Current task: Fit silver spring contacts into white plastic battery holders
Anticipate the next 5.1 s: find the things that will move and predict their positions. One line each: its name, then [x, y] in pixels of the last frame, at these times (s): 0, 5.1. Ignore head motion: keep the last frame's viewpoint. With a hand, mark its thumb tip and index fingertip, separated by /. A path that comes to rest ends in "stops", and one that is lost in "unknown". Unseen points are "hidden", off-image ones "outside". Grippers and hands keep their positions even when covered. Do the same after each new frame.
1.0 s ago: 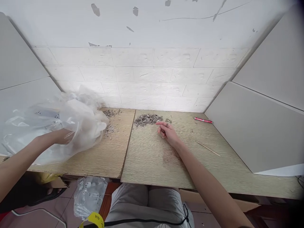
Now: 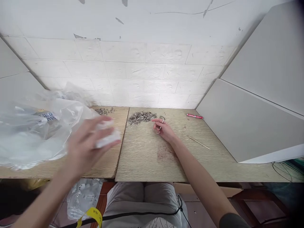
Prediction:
stack of round white battery holders: [106, 133] [145, 142]
right hand: [155, 122]/[152, 121] [149, 131]/[147, 131]

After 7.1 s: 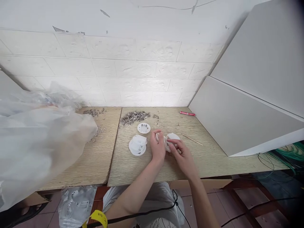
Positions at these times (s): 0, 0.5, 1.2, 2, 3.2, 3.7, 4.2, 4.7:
round white battery holder: [144, 128] [144, 128] [123, 122] [123, 126] [126, 127] [128, 127] [130, 127] [134, 128]
round white battery holder: [167, 144] [170, 141] [172, 141] stops
round white battery holder: [159, 138] [157, 155] [155, 136] [160, 136] stops
left hand: [161, 133]/[161, 131] [159, 147]/[158, 136] [117, 111]/[123, 113] [119, 115]/[123, 119] [126, 121]/[129, 116] [127, 129]/[129, 116] [134, 124]/[132, 122] [132, 120]/[133, 123]
right hand: [170, 144]/[167, 141] [173, 143]/[176, 134] [152, 126]/[151, 128] [136, 118]/[135, 122] [128, 128]/[127, 127] [132, 121]/[131, 121] [134, 120]/[132, 120] [134, 121]/[134, 122]

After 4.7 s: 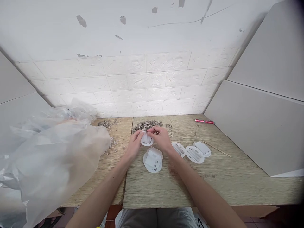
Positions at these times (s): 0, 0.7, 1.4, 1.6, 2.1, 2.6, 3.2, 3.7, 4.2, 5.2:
round white battery holder: [147, 139] [145, 140] [144, 139] [143, 138] [140, 136] [138, 135] [138, 137] [139, 136] [141, 138] [138, 132]
left hand: [145, 131]/[147, 134] [147, 133]/[146, 135] [145, 131]/[145, 132] [148, 136]/[145, 129] [143, 135]/[141, 135] [141, 133]/[138, 135] [142, 134]/[138, 135] [142, 134]/[139, 135] [138, 136]/[141, 138] [143, 132]/[140, 129]
right hand: [148, 133]/[147, 133] [147, 134]/[146, 134] [148, 129]/[148, 130] [149, 127]/[150, 127] [146, 131]/[146, 131] [146, 132]/[145, 132] [143, 134]/[143, 135] [145, 132]/[146, 132] [145, 134]/[147, 137] [150, 127]/[150, 126]

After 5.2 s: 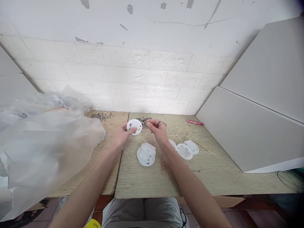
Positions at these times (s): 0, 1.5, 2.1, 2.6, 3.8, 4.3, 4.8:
round white battery holder: [134, 127] [140, 133] [140, 135] [139, 136] [138, 129] stops
left hand: [139, 128]/[136, 124] [141, 126]/[142, 127] [142, 128]/[143, 129] [142, 130]/[142, 130] [135, 122]/[139, 126] stops
right hand: [147, 123]/[147, 122] [143, 126]/[142, 128] [141, 128]/[142, 129] [142, 129]/[144, 126] [143, 129]/[141, 132] [143, 132]/[140, 134] [142, 133]/[141, 137]

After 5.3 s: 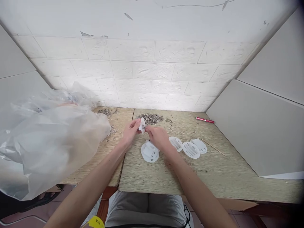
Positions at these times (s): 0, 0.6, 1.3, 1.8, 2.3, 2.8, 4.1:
stack of round white battery holders: [150, 151] [150, 151] [150, 151] [150, 151] [150, 151] [150, 151] [156, 142]
round white battery holder: [142, 125] [142, 125] [143, 126] [142, 125] [142, 125] [142, 126] [137, 120]
left hand: [141, 119]/[143, 123] [141, 119]/[144, 123] [143, 121]/[145, 122] [138, 118]/[142, 124] [139, 119]/[142, 125] [140, 119]/[143, 125] [132, 114]/[136, 116]
right hand: [148, 130]/[146, 133] [147, 129]/[145, 132] [147, 127]/[146, 131] [147, 127]/[146, 132] [147, 128]/[146, 134] [150, 132]/[146, 133] [153, 143]/[151, 141]

